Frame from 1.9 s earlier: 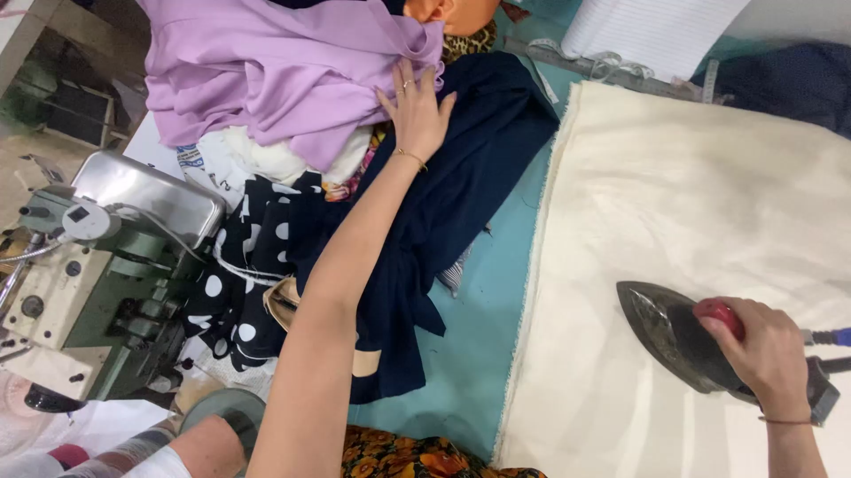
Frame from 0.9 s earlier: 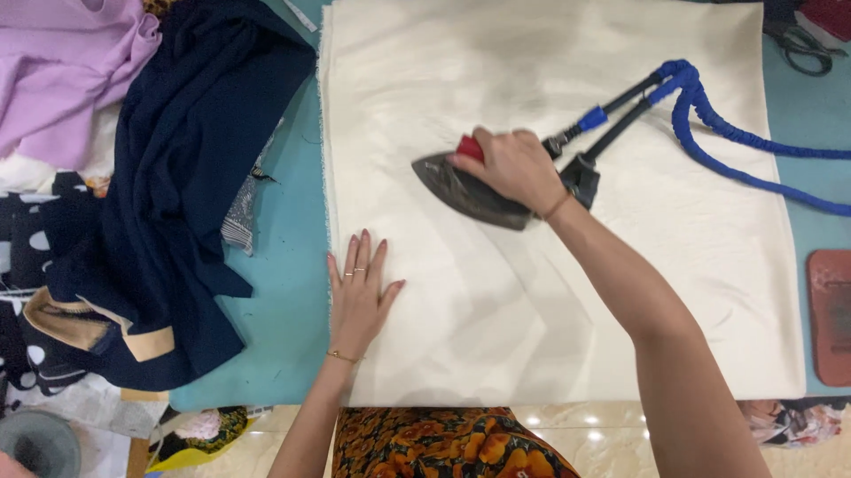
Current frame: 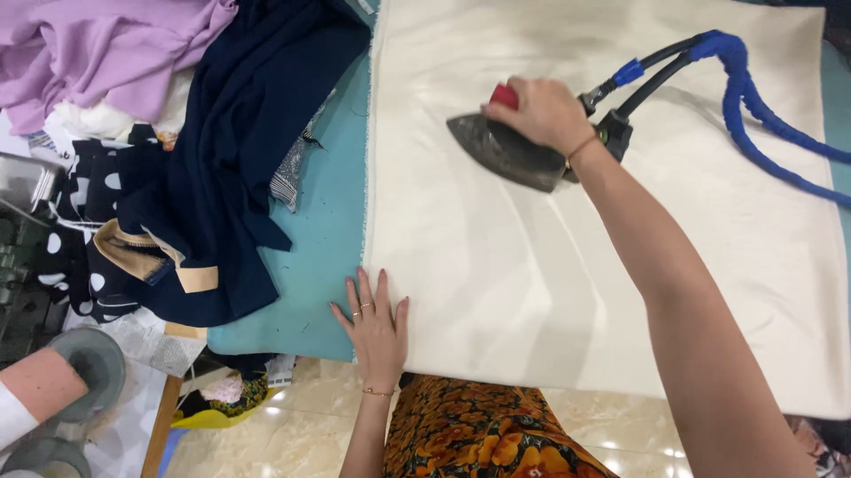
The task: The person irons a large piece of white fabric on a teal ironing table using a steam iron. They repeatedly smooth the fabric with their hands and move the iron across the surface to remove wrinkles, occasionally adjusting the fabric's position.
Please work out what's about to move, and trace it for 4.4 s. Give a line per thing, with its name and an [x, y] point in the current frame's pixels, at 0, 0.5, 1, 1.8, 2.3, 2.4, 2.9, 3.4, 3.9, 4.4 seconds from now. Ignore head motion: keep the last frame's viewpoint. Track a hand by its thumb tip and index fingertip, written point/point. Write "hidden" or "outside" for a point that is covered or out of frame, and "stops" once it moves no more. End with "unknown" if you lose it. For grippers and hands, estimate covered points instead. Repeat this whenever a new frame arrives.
steam iron with red handle and blue hoses: [521, 146] [527, 323] [545, 330] [611, 218] [619, 150] [614, 142] [643, 181] [642, 220] [633, 223] [605, 216]
left hand: [405, 299]/[381, 271] [397, 291]/[374, 264] [389, 292]/[365, 266] [580, 339]/[559, 298] [593, 337]/[569, 304] [593, 337]/[570, 308] [626, 348]/[612, 322] [605, 333]/[620, 296] [665, 354]/[660, 316] [677, 352]/[661, 319]
right hand: [481, 107]/[514, 99] [492, 328]/[520, 300] [513, 322]/[547, 312] [575, 191]/[609, 183] [578, 128]/[609, 112] [575, 119]/[605, 102] [606, 153]/[630, 143] [607, 200]/[643, 189] [594, 206]/[628, 190] [562, 199]/[587, 177]

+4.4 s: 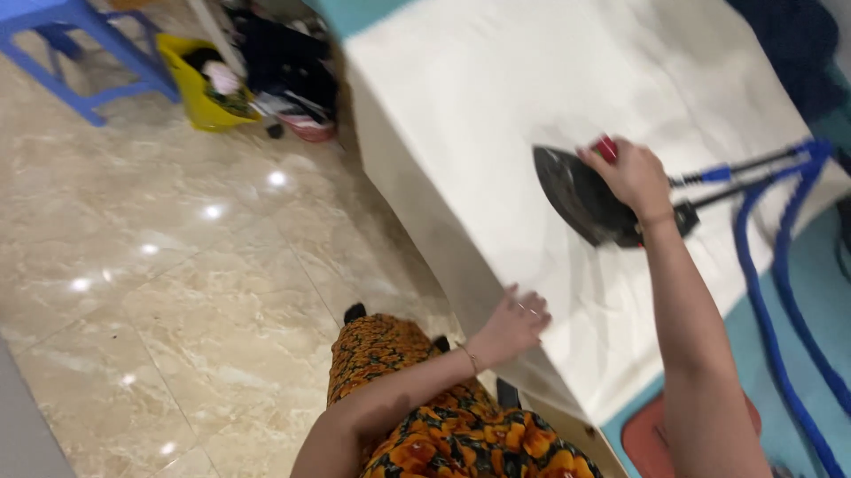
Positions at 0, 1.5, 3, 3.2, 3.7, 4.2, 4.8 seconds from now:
steam iron with red handle and blue hoses: [592, 197] [568, 280] [575, 156] [579, 146] [600, 119] [571, 136] [487, 177]
large white fabric: [585, 133] [585, 133] [585, 133] [585, 133] [585, 133] [585, 133] [562, 151]
left hand: [538, 343]/[549, 314] [552, 414]/[560, 406] [374, 109]/[359, 81] [364, 93]/[348, 59] [363, 91]/[345, 57] [364, 91]/[344, 56] [358, 100]/[338, 66]
right hand: [579, 152]/[606, 160] [544, 252]/[575, 243] [572, 101]/[601, 123] [580, 90]/[601, 117] [608, 56]/[627, 82] [562, 94]/[591, 103] [459, 168]/[487, 160]

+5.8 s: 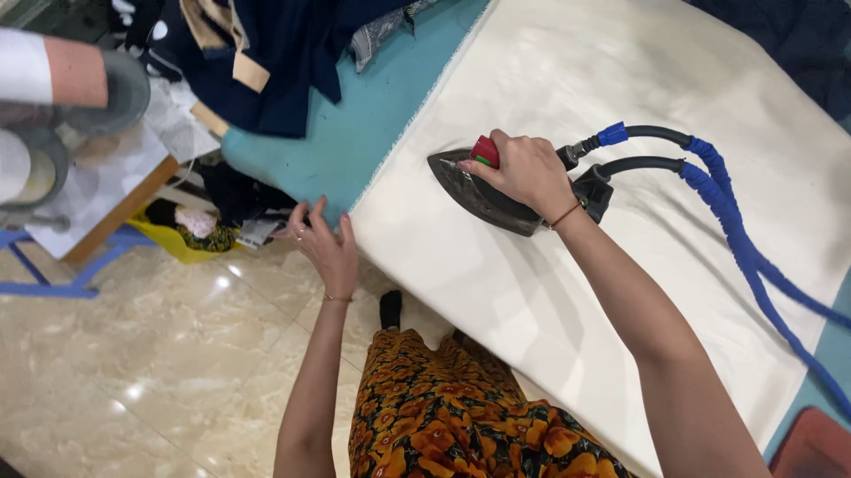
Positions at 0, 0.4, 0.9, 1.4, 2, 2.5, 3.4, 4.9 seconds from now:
steam iron with red handle and blue hoses: [499, 190] [476, 237] [438, 241] [433, 176] [442, 155] [429, 185] [455, 133] [499, 250]
left hand: [344, 215]/[322, 199] [367, 198]/[367, 186] [353, 197]/[355, 189] [345, 194]/[348, 187] [332, 197]/[335, 189] [336, 238]/[313, 225] [400, 242]/[398, 226] [435, 261]/[438, 246]
right hand: [461, 167]/[502, 160] [440, 232]/[475, 221] [397, 231]/[437, 222] [399, 149]/[440, 153] [417, 113]/[455, 120] [397, 154]/[436, 156] [430, 82]/[471, 96] [475, 227]/[509, 234]

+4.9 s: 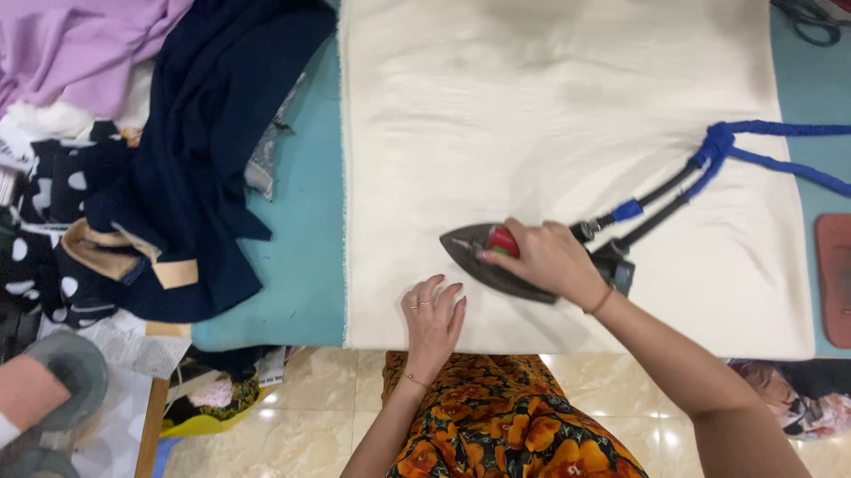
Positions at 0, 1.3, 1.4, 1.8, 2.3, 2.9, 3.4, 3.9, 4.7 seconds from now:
steam iron with red handle and blue hoses: [516, 262] [515, 138] [529, 173] [628, 305] [687, 291] [708, 190] [689, 265] [722, 278] [748, 240]
large white fabric: [565, 153] [565, 153] [565, 153] [565, 153] [565, 153] [565, 153] [565, 153] [559, 125] [532, 124]
left hand: [465, 302]/[459, 287] [518, 295]/[507, 277] [518, 295]/[510, 280] [536, 301]/[533, 289] [572, 312]/[571, 298] [577, 316]/[572, 297] [564, 297]/[561, 278] [574, 188]/[576, 173] [680, 77]/[689, 59]
right hand: [481, 258]/[513, 239] [477, 107]/[507, 99] [491, 152]/[521, 142] [595, 310]/[624, 292] [659, 280]/[688, 271] [683, 150]/[714, 151] [662, 243]/[690, 239] [723, 234]/[740, 251] [751, 209]/[759, 216]

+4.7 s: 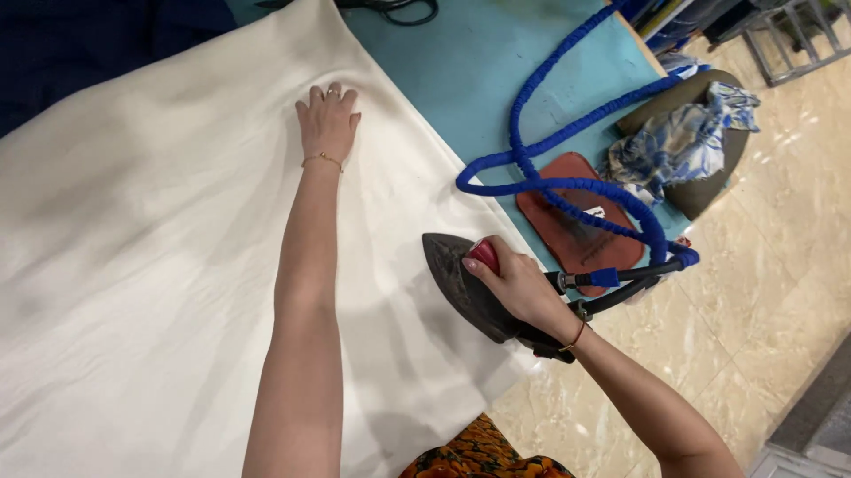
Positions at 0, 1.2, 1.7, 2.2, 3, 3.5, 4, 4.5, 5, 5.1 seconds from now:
steam iron with red handle and blue hoses: [485, 288] [387, 149] [390, 164] [435, 263] [400, 179] [379, 134] [387, 173] [430, 301] [376, 294] [358, 285]
large white fabric: [219, 285] [200, 322] stops
left hand: [356, 117]/[350, 96] [458, 340]/[442, 314] [463, 342]/[446, 318] [454, 364]/[436, 336] [470, 339]/[432, 309] [466, 330]/[421, 306] [464, 336]/[427, 314] [456, 369]/[426, 344] [420, 379]/[393, 355] [416, 379]/[389, 356]
right hand: [467, 263]/[484, 251] [345, 90]/[381, 87] [349, 108]/[384, 102] [396, 229]/[434, 217] [354, 122]/[393, 116] [330, 76]/[367, 68] [338, 123]/[373, 112] [391, 282]/[418, 256] [327, 272]/[364, 250] [305, 261]/[346, 240]

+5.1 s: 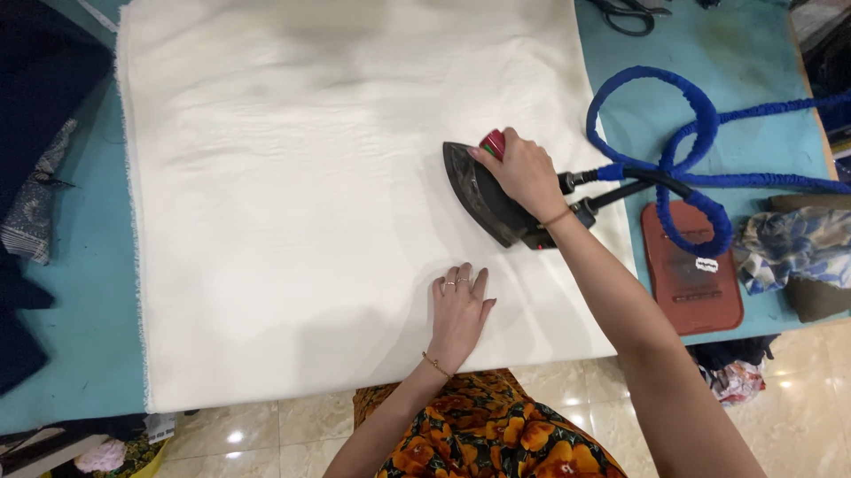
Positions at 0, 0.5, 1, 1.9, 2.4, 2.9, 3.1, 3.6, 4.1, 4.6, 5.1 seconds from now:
steam iron with red handle and blue hoses: [495, 194] [461, 129] [457, 88] [447, 192] [395, 194] [365, 113] [361, 107] [400, 195] [410, 193] [399, 103] [445, 177]
left hand: [493, 301]/[482, 269] [478, 296]/[465, 265] [480, 282]/[452, 242] [416, 277]/[401, 261] [392, 304]/[376, 282] [391, 307]/[376, 288] [391, 306]/[379, 303] [411, 316]/[400, 313] [419, 313]/[406, 268] stops
right hand: [471, 150]/[504, 155] [438, 69]/[469, 76] [416, 44]/[444, 33] [414, 191]/[433, 164] [354, 181]/[388, 165] [313, 73]/[351, 63] [308, 68]/[345, 56] [361, 181]/[393, 169] [372, 179]/[402, 163] [355, 70]/[393, 63] [411, 151]/[441, 144]

